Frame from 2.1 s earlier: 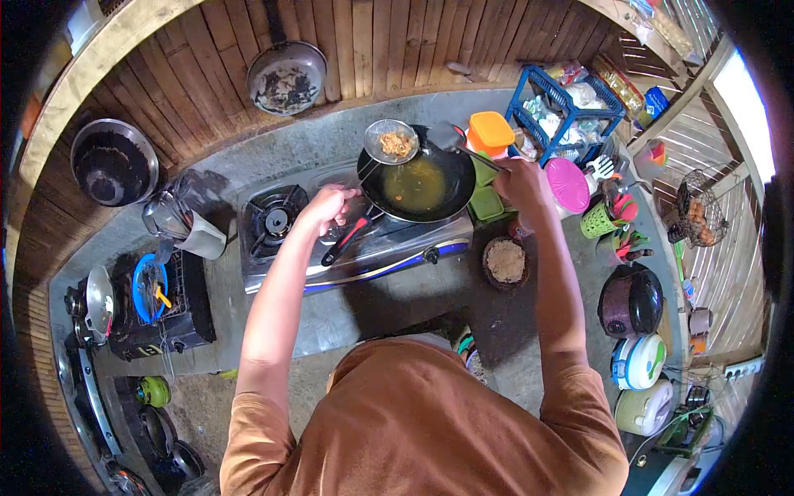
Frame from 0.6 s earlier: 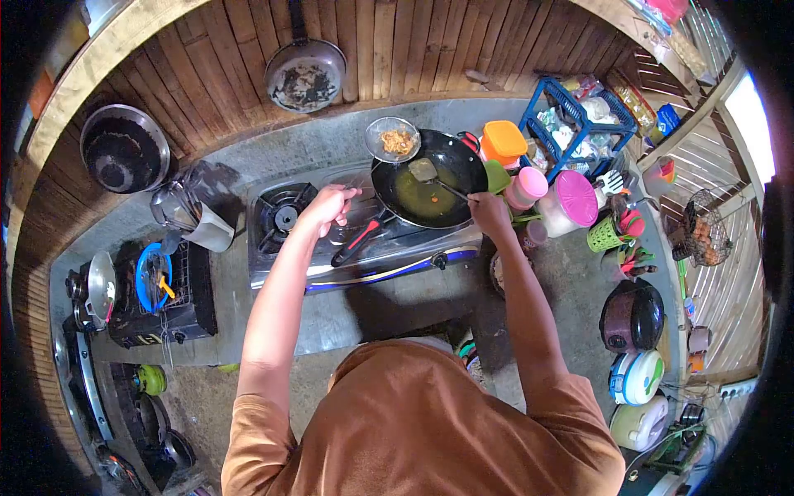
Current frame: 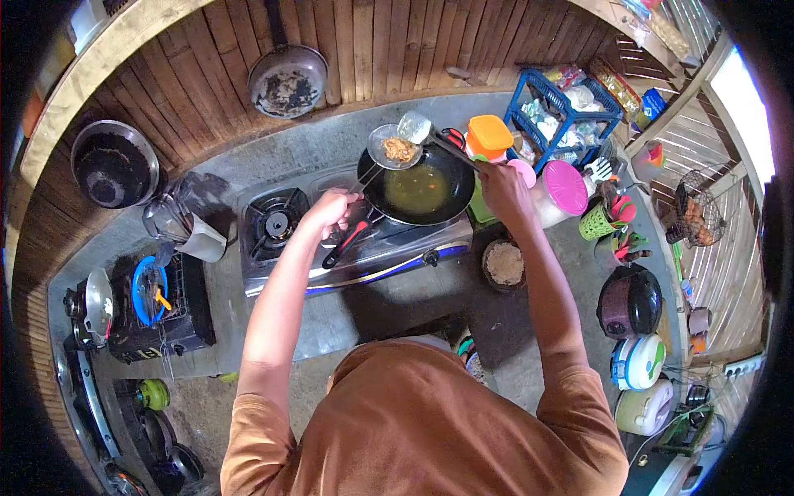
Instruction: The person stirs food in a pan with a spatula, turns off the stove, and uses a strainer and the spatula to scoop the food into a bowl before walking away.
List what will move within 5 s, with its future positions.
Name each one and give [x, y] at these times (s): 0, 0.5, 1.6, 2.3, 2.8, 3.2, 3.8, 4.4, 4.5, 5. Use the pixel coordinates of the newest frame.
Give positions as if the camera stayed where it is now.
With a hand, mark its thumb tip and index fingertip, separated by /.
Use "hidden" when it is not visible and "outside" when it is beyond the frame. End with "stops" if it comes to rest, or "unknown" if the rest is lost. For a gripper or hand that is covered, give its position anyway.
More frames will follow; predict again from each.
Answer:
long metal spatula: [443, 143] [465, 194] [464, 160] [477, 163] [477, 178] [447, 205] [424, 192] [441, 170] [450, 160] [462, 144]
right hand: [484, 173]/[479, 164] [501, 197]/[499, 196] [499, 185]/[497, 179] [515, 179]/[513, 170] [511, 170]/[505, 167] [489, 197]/[487, 197] [449, 202]/[450, 205] [466, 183]/[468, 186] [477, 177]/[479, 180] [502, 183]/[493, 168]

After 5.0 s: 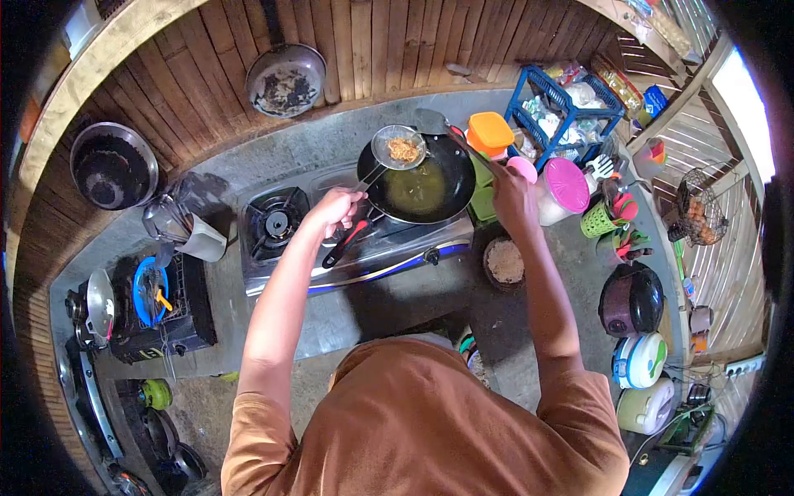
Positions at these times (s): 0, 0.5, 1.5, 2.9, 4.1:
metal mesh strainer: [396, 150] [386, 143] [379, 140] [402, 152] [397, 160]
long metal spatula: [462, 143] [466, 203] [430, 180] [451, 157] [457, 171]
left hand: [360, 193]/[367, 199] [351, 190]/[359, 194] [347, 188]/[355, 192] [366, 204]/[373, 205] [365, 213]/[371, 214]
right hand: [502, 181]/[494, 166] [505, 199]/[506, 199] [459, 194]/[461, 195] [484, 204]/[479, 183] [509, 224]/[501, 203]

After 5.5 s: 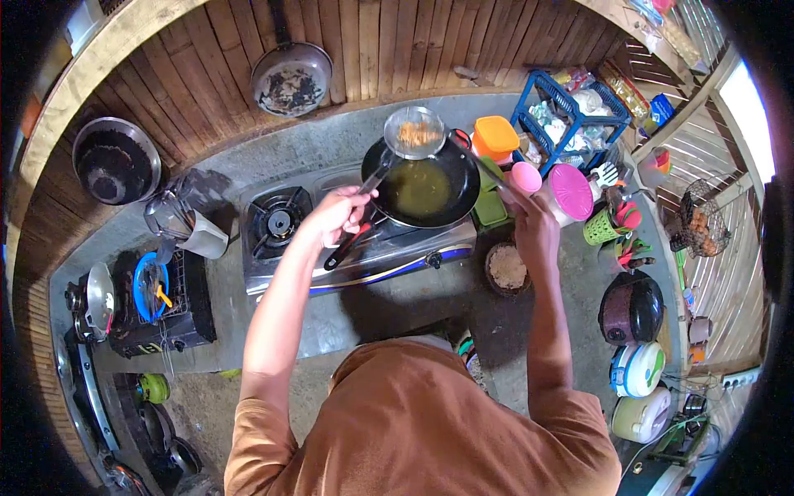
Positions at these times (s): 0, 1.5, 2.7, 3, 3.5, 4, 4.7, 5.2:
metal mesh strainer: [412, 136] [409, 161] [414, 156] [417, 157] [416, 156] [411, 149] [408, 155] [413, 111]
long metal spatula: [479, 165] [453, 193] [464, 162] [466, 162] [472, 159] [497, 165] [483, 183] [495, 164]
left hand: [369, 196]/[377, 196] [377, 218]/[383, 219] [366, 213]/[374, 214] [364, 212]/[371, 215] [364, 213]/[370, 215] [366, 206]/[372, 206] [372, 215]/[377, 216] [365, 194]/[374, 194]
right hand: [521, 209]/[515, 191] [479, 237]/[478, 218] [496, 215]/[495, 200] [500, 212]/[501, 200] [510, 210]/[510, 194] [514, 219]/[518, 204] [496, 246]/[499, 231] [508, 235]/[512, 219]

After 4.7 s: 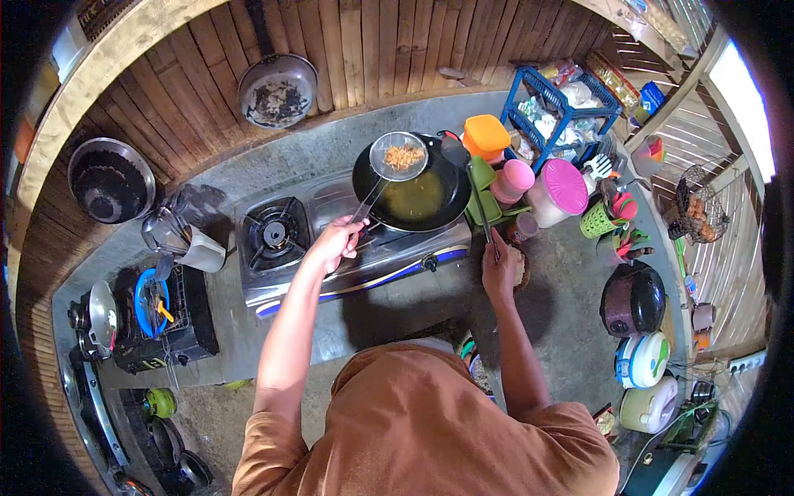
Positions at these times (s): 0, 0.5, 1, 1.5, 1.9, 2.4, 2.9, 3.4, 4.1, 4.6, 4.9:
metal mesh strainer: [396, 160] [396, 117] [398, 150] [399, 164] [399, 162] [397, 167] [399, 162] [403, 165] [403, 169] [395, 171] [400, 164]
long metal spatula: [473, 184] [483, 164] [473, 180] [444, 202] [429, 194] [428, 201] [435, 199] [446, 196] [445, 179] [448, 173] [451, 175]
left hand: [363, 223]/[368, 223] [353, 202]/[362, 202] [358, 223]/[363, 223] [366, 229]/[371, 230] [367, 225]/[372, 225] [368, 225]/[373, 227] [369, 226]/[374, 227] [367, 232]/[373, 234] [374, 241]/[380, 242] stops
right hand: [489, 246]/[492, 231] [500, 235]/[503, 219] [498, 245]/[501, 230] [484, 245]/[481, 226] [472, 243]/[469, 225] [468, 246]/[464, 225] [471, 247]/[468, 227] [493, 241]/[486, 223] [476, 226]/[474, 207] stops

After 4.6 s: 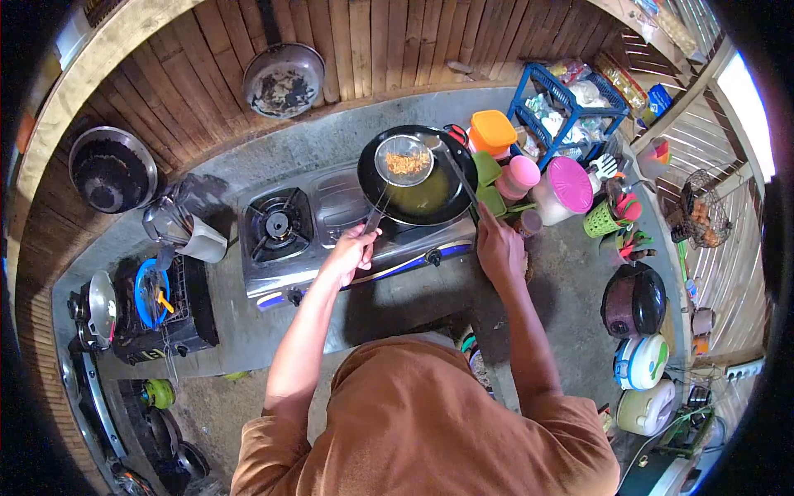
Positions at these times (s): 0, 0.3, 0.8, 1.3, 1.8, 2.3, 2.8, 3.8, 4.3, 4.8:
metal mesh strainer: [402, 164] [407, 157] [415, 113] [402, 116] [407, 164] [407, 157] [404, 157] [405, 161] [398, 162] [405, 163]
long metal spatula: [455, 167] [459, 169] [469, 141] [470, 155] [441, 198] [443, 193] [440, 195] [449, 194] stops
left hand: [375, 234]/[381, 234] [378, 229]/[384, 229] [366, 209]/[373, 210] [363, 207]/[370, 207] [376, 230]/[381, 232] [376, 220]/[381, 219] [375, 225]/[380, 226] [368, 222]/[373, 222] [365, 231]/[370, 232] [369, 231]/[374, 232]
right hand: [485, 226]/[483, 206] [483, 225]/[483, 206] [497, 219]/[500, 194] [498, 228]/[499, 207] [475, 242]/[470, 222] [470, 231]/[468, 210] [474, 238]/[471, 216] [482, 234]/[476, 214] stops

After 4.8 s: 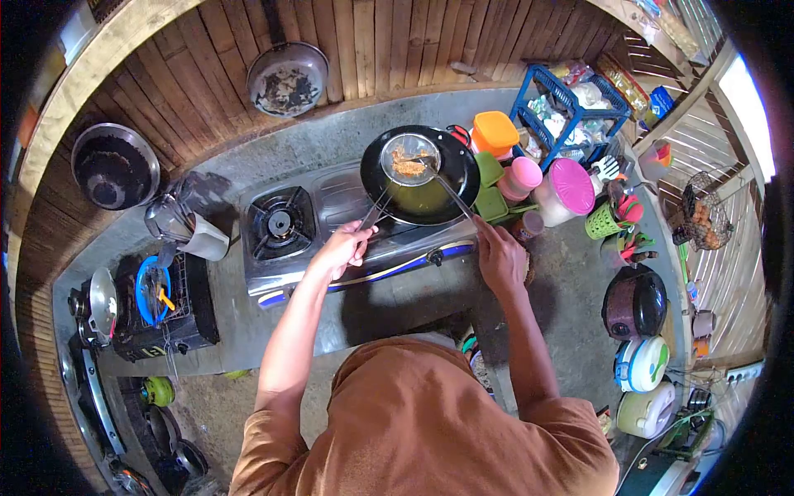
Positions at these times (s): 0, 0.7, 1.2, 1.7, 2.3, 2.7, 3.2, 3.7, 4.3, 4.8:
metal mesh strainer: [408, 162] [413, 147] [398, 132] [408, 158] [409, 105] [405, 128] [411, 148] [450, 158] stops
long metal spatula: [449, 190] [482, 174] [496, 166] [455, 207] [506, 156] [480, 188] [456, 207] [456, 198] [445, 195] [444, 192]
left hand: [372, 230]/[376, 231] [370, 220]/[377, 221] [363, 213]/[368, 215] [378, 227]/[382, 227] [366, 204]/[373, 205] [368, 214]/[375, 215] [383, 229]/[387, 229] [417, 219]/[417, 222] [417, 212]/[410, 216] [411, 212]/[401, 212]
right hand: [483, 236]/[480, 217] [504, 234]/[507, 217] [513, 240]/[517, 223] [485, 255]/[484, 238] [514, 242]/[521, 225] [500, 249]/[502, 235] [480, 251]/[482, 237] [477, 228]/[480, 214] [476, 226]/[481, 213] [472, 227]/[474, 212]

